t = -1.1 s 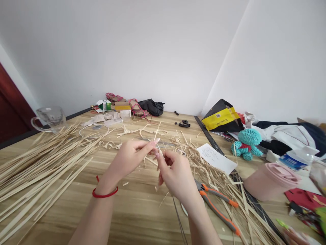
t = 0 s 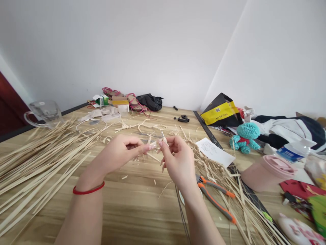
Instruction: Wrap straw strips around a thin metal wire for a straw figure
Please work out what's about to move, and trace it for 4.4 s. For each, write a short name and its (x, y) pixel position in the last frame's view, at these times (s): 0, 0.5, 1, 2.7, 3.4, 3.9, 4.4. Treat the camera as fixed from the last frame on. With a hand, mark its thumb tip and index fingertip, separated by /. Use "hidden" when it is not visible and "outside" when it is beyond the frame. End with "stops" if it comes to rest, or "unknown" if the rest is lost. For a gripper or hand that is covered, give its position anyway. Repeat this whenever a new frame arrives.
thin metal wire wrapped in straw: (168, 160) (168, 160) (170, 160) (167, 166) (163, 173) stops
flat straw strip: (150, 146) (134, 151) (164, 136) (147, 135) (141, 139) (142, 141) (145, 141)
left hand: (149, 147)/(144, 157) (134, 148)/(129, 167) (150, 139)/(158, 136) (141, 139)/(142, 143) (135, 136)/(132, 143) (138, 139)/(139, 140) unknown
right hand: (161, 142)/(161, 144) (160, 141)/(161, 145) (162, 142)/(163, 143) (158, 141)/(155, 135) (150, 147)/(149, 138) (149, 147)/(145, 140) (149, 148)/(145, 137)

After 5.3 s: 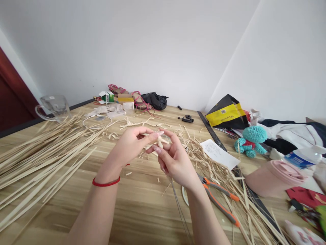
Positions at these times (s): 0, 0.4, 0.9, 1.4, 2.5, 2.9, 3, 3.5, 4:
thin metal wire wrapped in straw: (167, 171) (166, 167) (175, 152) (174, 156) (151, 149) (158, 162) (158, 162) (157, 164) (154, 163)
flat straw strip: (159, 139) (159, 137) (162, 123) (164, 121) (174, 139) (187, 175) (189, 173) (183, 163) (193, 193)
left hand: (160, 136)/(159, 141) (160, 132)/(160, 136) (158, 127)/(155, 135) (174, 131)/(179, 138) (153, 120)/(157, 126) (175, 130)/(179, 143) (173, 129)/(178, 142) (174, 130)/(178, 143) (167, 129)/(171, 136)
right hand: (155, 146)/(159, 133) (167, 136)/(167, 140) (176, 134)/(178, 142) (175, 135)/(174, 142) (216, 146)/(214, 149) (174, 142)/(173, 154) (175, 140)/(175, 155) (176, 145)/(173, 157) (169, 139)/(167, 150)

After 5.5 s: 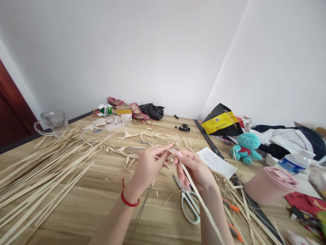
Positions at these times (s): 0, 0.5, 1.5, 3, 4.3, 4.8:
thin metal wire wrapped in straw: (154, 181) (153, 177) (150, 177) (150, 177) (151, 178) (144, 171)
flat straw strip: (196, 193) (163, 124) (159, 156) (149, 140) (159, 152) (176, 143)
left hand: (171, 153)/(174, 146) (167, 151)/(170, 152) (163, 150)/(164, 144) (162, 150)/(164, 145) (162, 152)/(166, 155) (155, 146)/(159, 145)
right hand: (178, 154)/(174, 164) (158, 162)/(157, 160) (154, 161)/(152, 163) (158, 156)/(154, 160) (154, 155)/(155, 160) (168, 146)/(165, 148)

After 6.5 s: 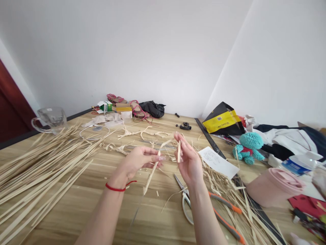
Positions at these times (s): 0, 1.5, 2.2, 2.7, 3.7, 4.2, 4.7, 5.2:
thin metal wire wrapped in straw: (150, 179) (151, 180) (154, 177) (151, 178) (159, 175) (158, 178) (154, 183) (156, 179)
flat straw strip: (174, 142) (167, 145) (164, 149) (162, 144) (162, 148) (155, 152) (144, 178) (151, 166)
left hand: (163, 159)/(163, 157) (166, 157)/(166, 152) (165, 153)/(169, 150) (165, 152)/(165, 150) (158, 149)/(157, 154) (148, 151)/(150, 150) (162, 156)/(167, 144) (163, 154)/(163, 146)
right hand: (184, 143)/(180, 135) (171, 150)/(171, 141) (167, 155)/(164, 143) (163, 162)/(165, 142) (162, 158)/(169, 143) (161, 160)/(169, 144) (155, 168)/(159, 149) (157, 165)/(162, 147)

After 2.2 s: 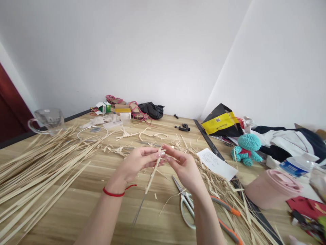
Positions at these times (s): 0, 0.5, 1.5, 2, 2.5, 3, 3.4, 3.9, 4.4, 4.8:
thin metal wire wrapped in straw: (151, 179) (149, 180) (157, 178) (156, 180) (151, 185) (154, 182) (156, 182) (165, 176) (160, 182) (162, 179)
flat straw strip: (162, 151) (160, 146) (161, 149) (153, 154) (142, 181) (149, 168) (159, 159) (157, 159) (134, 183) (154, 163)
left hand: (163, 155)/(167, 152) (163, 154)/(163, 152) (156, 151)/(155, 155) (146, 153)/(148, 152) (160, 158)/(166, 146) (161, 156)/(162, 147) (161, 159)/(156, 168) (153, 165)/(147, 176) (163, 155)/(158, 168) (165, 153)/(160, 167)
right hand: (165, 157)/(162, 145) (161, 164)/(164, 144) (160, 160)/(168, 144) (159, 162)/(167, 146) (153, 170)/(157, 151) (155, 167)/(160, 149) (158, 166)/(163, 148) (167, 161)/(172, 143) (161, 165)/(165, 144) (167, 147)/(162, 151)

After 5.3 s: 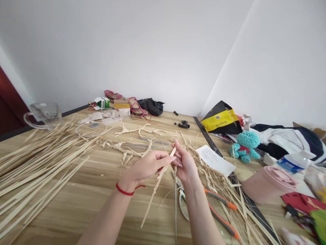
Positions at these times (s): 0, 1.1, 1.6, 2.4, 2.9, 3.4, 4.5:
thin metal wire wrapped in straw: (176, 173) (181, 179) (162, 181) (153, 179) (154, 177) (156, 179) (160, 190)
flat straw strip: (158, 182) (158, 190) (115, 177) (134, 158) (146, 149) (171, 149) (154, 145)
left hand: (174, 158)/(164, 172) (179, 164)/(167, 180) (148, 142)/(132, 161) (149, 137)/(149, 149) (152, 138)/(153, 148) (149, 134)/(163, 150) (158, 151)/(158, 141)
right hand: (176, 140)/(172, 146) (181, 140)/(175, 147) (155, 156)/(148, 153) (143, 161)/(146, 176) (145, 159)/(148, 174) (146, 160)/(152, 178) (150, 173)/(150, 182)

